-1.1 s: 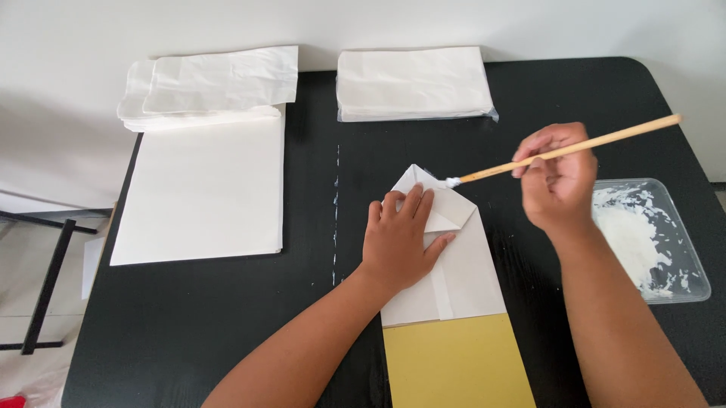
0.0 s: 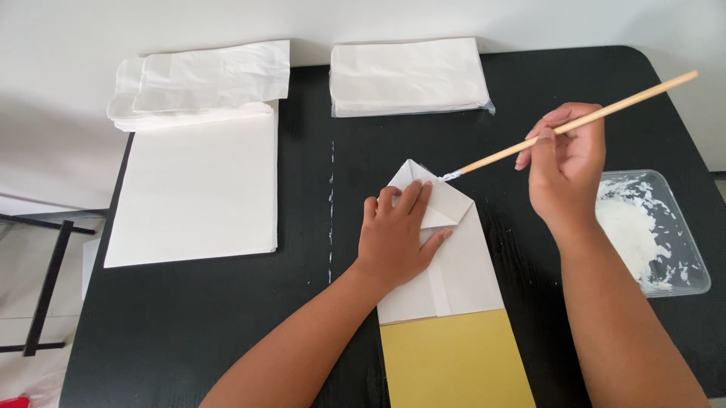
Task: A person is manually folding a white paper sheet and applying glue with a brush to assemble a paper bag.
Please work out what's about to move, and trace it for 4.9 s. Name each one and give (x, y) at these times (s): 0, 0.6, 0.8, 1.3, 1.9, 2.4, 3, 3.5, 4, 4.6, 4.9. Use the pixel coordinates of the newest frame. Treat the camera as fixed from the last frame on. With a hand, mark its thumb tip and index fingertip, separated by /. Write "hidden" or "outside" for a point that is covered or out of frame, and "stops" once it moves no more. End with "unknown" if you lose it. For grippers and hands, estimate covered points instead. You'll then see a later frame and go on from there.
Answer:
long wooden glue brush: (569, 126) (574, 131) (544, 142) (549, 147) (554, 149) (572, 146) (531, 154) (531, 154) (528, 155) (519, 143) (527, 134)
left hand: (448, 229)/(427, 183) (447, 229)/(424, 187) (446, 233)/(425, 199) (447, 234)/(425, 198) (447, 230)/(424, 189) (448, 229)/(425, 189) (447, 235)/(424, 199) stops
right hand: (544, 128)/(548, 122) (548, 129)/(553, 124) (522, 144)/(526, 134) (522, 149)/(527, 150) (522, 151)/(527, 151) (538, 147)/(545, 147) (509, 154)/(512, 157) (510, 153)/(511, 154) (503, 157)/(506, 157) (504, 143)/(506, 141) (516, 133)/(520, 129)

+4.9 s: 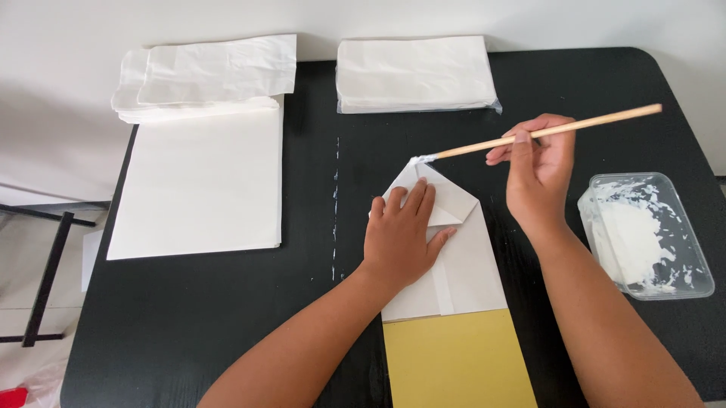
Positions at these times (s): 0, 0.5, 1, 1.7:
long wooden glue brush: (537, 134) (546, 134) (540, 137) (560, 142)
right hand: (525, 132)/(529, 128) (536, 131)/(540, 126) (523, 135)/(528, 127) (535, 137)/(544, 133)

